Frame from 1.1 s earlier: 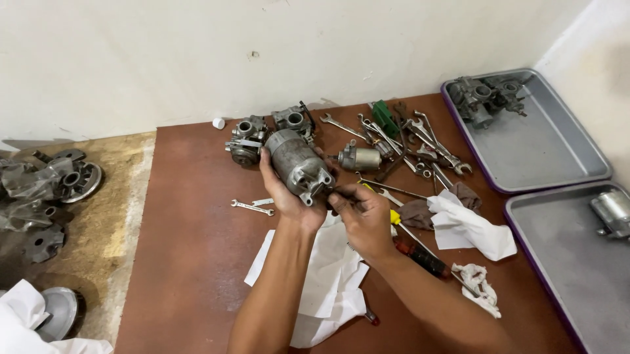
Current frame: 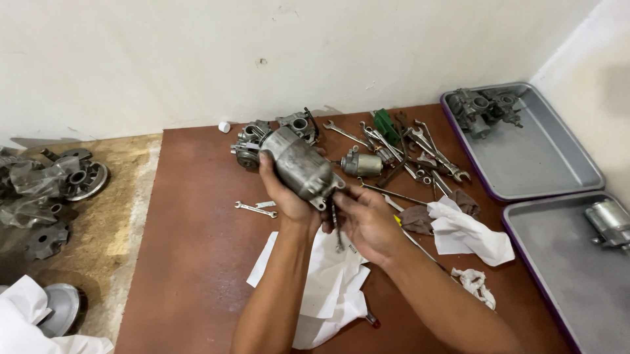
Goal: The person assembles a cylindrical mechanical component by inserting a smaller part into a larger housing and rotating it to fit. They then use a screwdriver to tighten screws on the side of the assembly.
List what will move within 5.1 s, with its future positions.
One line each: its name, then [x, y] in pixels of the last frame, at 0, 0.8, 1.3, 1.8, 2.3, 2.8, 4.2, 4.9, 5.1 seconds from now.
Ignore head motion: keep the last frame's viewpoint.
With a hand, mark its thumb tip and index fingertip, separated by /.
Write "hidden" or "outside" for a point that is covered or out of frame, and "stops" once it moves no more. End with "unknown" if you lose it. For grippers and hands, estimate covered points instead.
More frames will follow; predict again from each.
small dark wrench: [336, 225] [340, 208] [342, 197] [342, 190] [340, 202] [338, 213] hidden [356, 203] [354, 208]
left hand: [252, 155]/[296, 144] [254, 150]/[300, 149] [250, 155]/[295, 149] [257, 150]/[304, 149] [262, 153]/[306, 152] [254, 155]/[301, 150] [267, 151]/[309, 152] [260, 153]/[306, 150] [257, 155]/[303, 151]
right hand: [337, 196]/[328, 192] [334, 188]/[338, 185] [331, 202]/[330, 200] [340, 191]/[342, 186] [343, 189]/[343, 184] [335, 202]/[336, 202] [343, 190]/[351, 186] [339, 204]/[338, 203] [338, 212]/[335, 210]

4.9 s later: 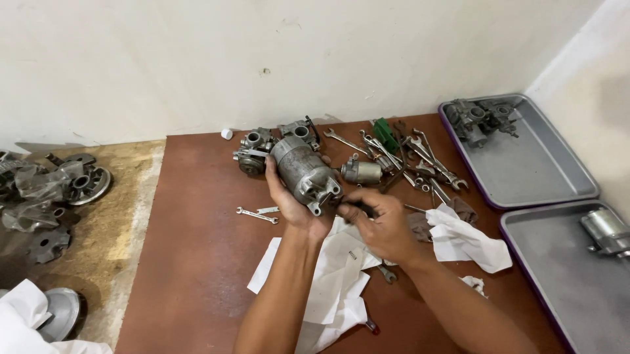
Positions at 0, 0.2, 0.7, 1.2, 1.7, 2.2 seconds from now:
small dark wrench: [357, 206] [355, 212] [349, 217] [342, 222] [350, 213] [358, 205]
right hand: [341, 207]/[339, 206] [340, 215]/[337, 214] [348, 190]/[349, 189] [339, 206]/[333, 208] [346, 194]/[348, 190] [342, 205]/[343, 201]

